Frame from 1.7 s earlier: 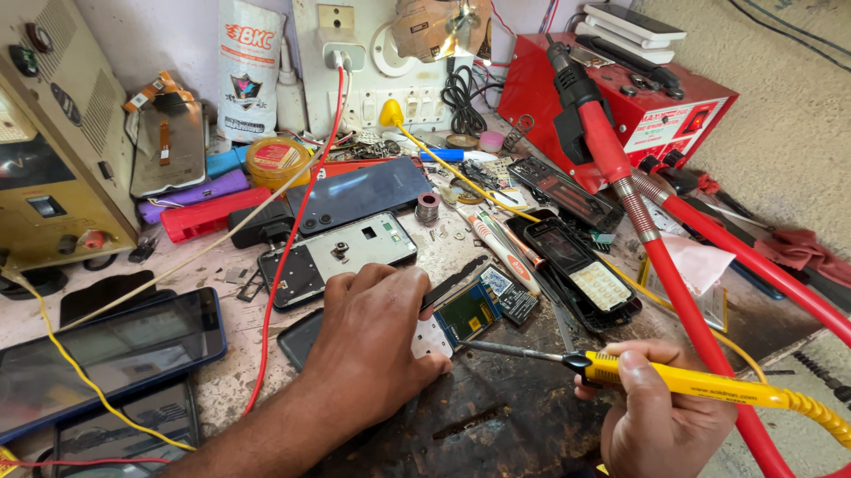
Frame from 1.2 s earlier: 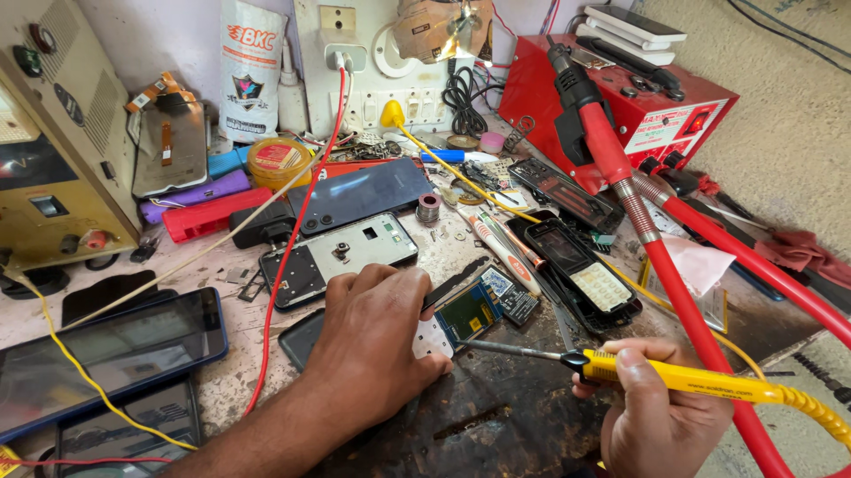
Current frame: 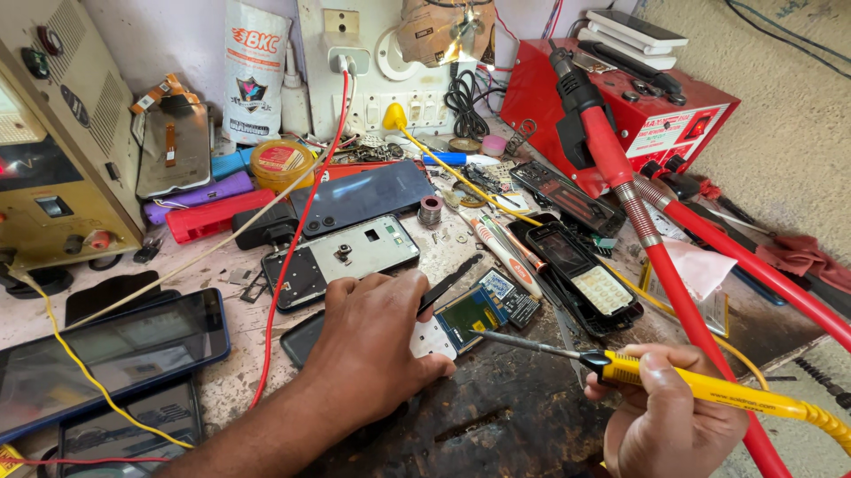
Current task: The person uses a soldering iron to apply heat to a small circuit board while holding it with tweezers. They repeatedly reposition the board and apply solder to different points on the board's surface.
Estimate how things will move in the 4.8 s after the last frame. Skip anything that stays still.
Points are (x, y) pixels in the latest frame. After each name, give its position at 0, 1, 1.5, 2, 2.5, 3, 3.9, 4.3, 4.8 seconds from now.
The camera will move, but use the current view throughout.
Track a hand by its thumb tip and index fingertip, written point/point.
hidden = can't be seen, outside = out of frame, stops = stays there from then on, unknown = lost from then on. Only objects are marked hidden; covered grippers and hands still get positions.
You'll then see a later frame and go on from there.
yellow soldering iron: (638, 372) (645, 371) (652, 376) (654, 386) (679, 366) (672, 367) (698, 402) (633, 367) (611, 345)
black tweezers: (444, 284) (394, 256) (385, 238) (386, 228) (487, 329) (406, 262) (432, 275) stops
small LCD screen with orange flex cable: hidden (393, 301) (403, 299) (410, 292) (452, 347) (423, 338) (442, 356) stops
left hand: (447, 371)/(424, 312) (408, 320)/(369, 282) (408, 300)/(376, 274) (409, 286)/(379, 273) (465, 372)/(455, 327) (446, 353)/(378, 288) (457, 363)/(421, 304) stops
right hand: (658, 362)/(635, 362) (676, 366)/(652, 369) (687, 368)/(662, 373) (693, 392)/(678, 388) (718, 371)/(688, 369) (713, 370)/(680, 370) (733, 379)/(715, 387) (646, 349)/(636, 353) (613, 326)/(607, 331)

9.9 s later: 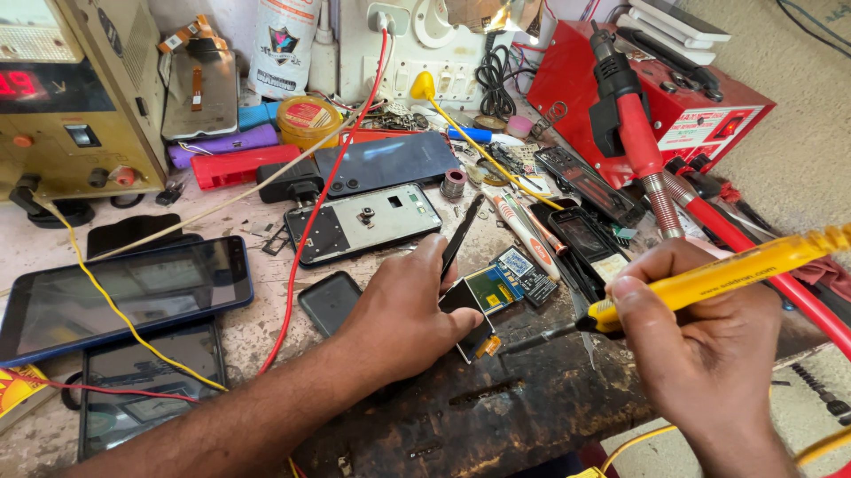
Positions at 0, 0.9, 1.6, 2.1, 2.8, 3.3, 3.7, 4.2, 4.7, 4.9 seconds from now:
yellow soldering iron: (625, 309) (622, 310) (619, 310) (649, 311) (628, 295) (579, 283) (584, 281) (642, 303) (629, 364) (617, 375)
black tweezers: (459, 238) (460, 238) (459, 239) (457, 234) (427, 215) (413, 205) hidden hidden hidden hidden
small LCD screen with orange flex cable: (465, 320) (466, 321) (467, 320) (468, 315) (487, 277) (480, 281) (480, 285) (441, 279) stops
left hand: (477, 318)/(445, 276) (477, 319)/(445, 277) (477, 320)/(443, 281) (481, 313)/(442, 276) (490, 282)/(462, 246) (409, 225)/(381, 224) (457, 228)/(469, 256) (465, 267)/(470, 266) (456, 266)/(461, 260) (455, 269)/(460, 262)
right hand: (624, 278)/(625, 298) (621, 280)/(624, 299) (617, 282)/(621, 297) (658, 285)/(657, 302) (573, 306)/(616, 278) (509, 307)/(564, 264) (508, 313)/(568, 263) (604, 310)/(652, 279) (625, 369)/(643, 355) (607, 379)/(626, 363)

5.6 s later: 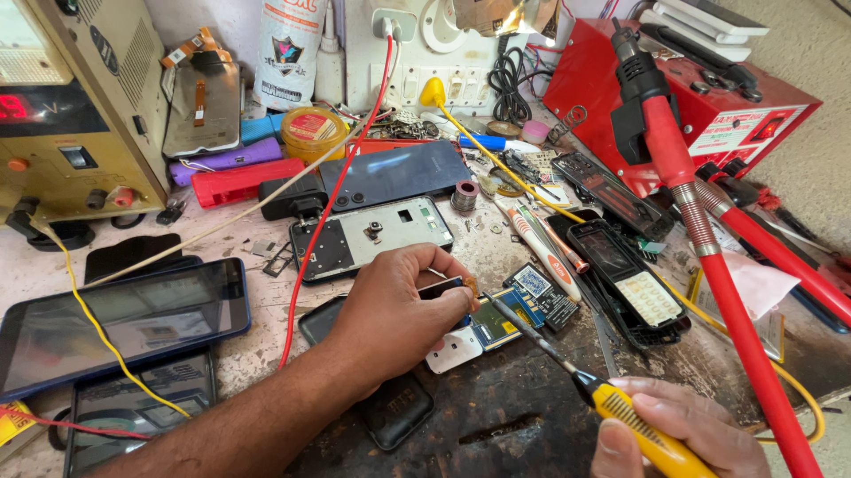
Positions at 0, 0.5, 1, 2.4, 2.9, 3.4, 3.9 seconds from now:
yellow soldering iron: (624, 416) (619, 415) (618, 417) (614, 419) (612, 417) (615, 414) (647, 410)
right hand: (613, 416)/(643, 401) (608, 415)/(642, 398) (606, 418)/(641, 401) (598, 417)/(640, 407) (596, 417)/(635, 401) (597, 414)/(631, 399) (636, 414)/(661, 397)

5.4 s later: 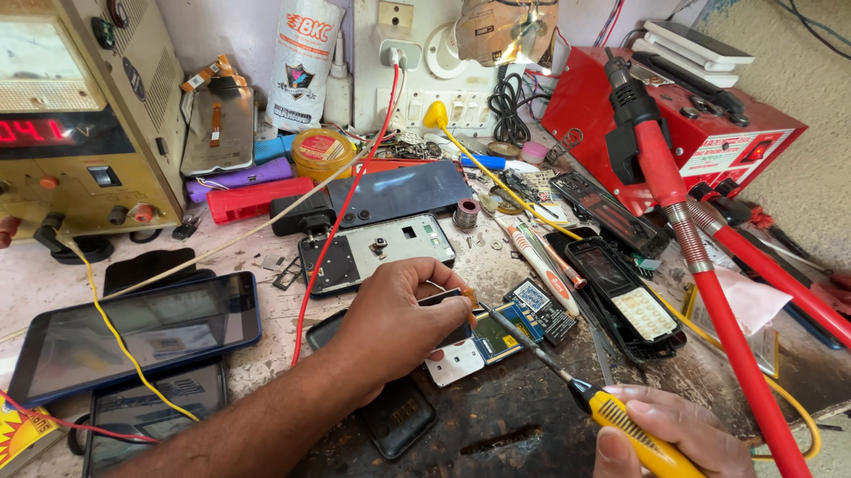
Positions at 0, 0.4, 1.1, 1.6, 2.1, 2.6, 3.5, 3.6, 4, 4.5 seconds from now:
yellow soldering iron: (621, 421) (621, 419) (652, 405) (663, 396) (662, 393) (659, 400) (649, 413) (634, 414) (599, 420) (586, 417)
small LCD screen with orange flex cable: (445, 315) (445, 314) (444, 298) (431, 286) (442, 287) (438, 314) stops
left hand: (469, 305)/(466, 300) (471, 305)/(468, 301) (469, 301)/(468, 283) (452, 283)/(435, 267) (463, 291)/(445, 252) (454, 293)/(445, 256) (442, 297)/(442, 268) (448, 301)/(442, 262) (452, 306)/(438, 263) (449, 308)/(436, 261)
right hand: (609, 417)/(633, 406) (606, 417)/(633, 403) (644, 408)/(660, 397) (653, 402)/(662, 383) (653, 401)/(663, 385) (653, 415)/(670, 396) (644, 416)/(662, 400) (627, 418)/(649, 406) (586, 420)/(619, 401) (576, 414)/(609, 395)

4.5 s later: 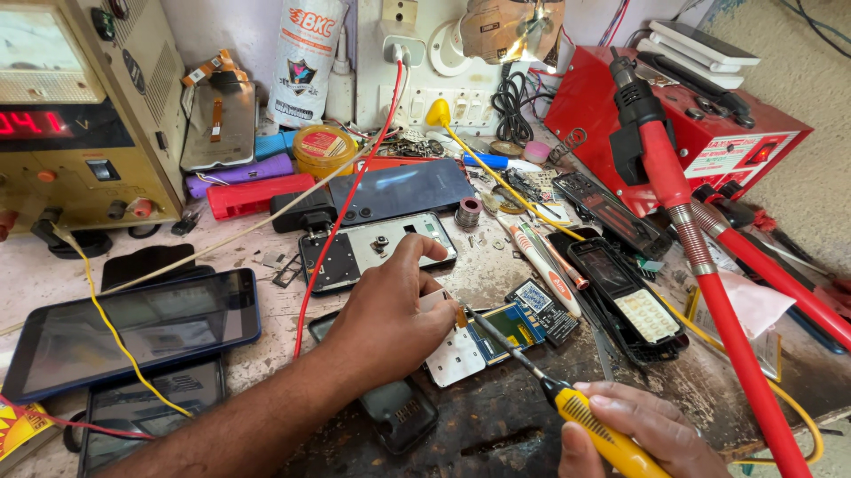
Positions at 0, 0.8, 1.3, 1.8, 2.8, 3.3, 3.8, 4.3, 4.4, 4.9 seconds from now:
yellow soldering iron: (586, 418) (584, 417) (587, 422) (587, 424) (592, 434) (588, 431) (591, 432) (593, 434) (585, 434) (585, 431)
left hand: (449, 307)/(437, 259) (451, 307)/(434, 260) (450, 309)/(435, 259) (453, 308)/(436, 257) (465, 304)/(442, 250) stops

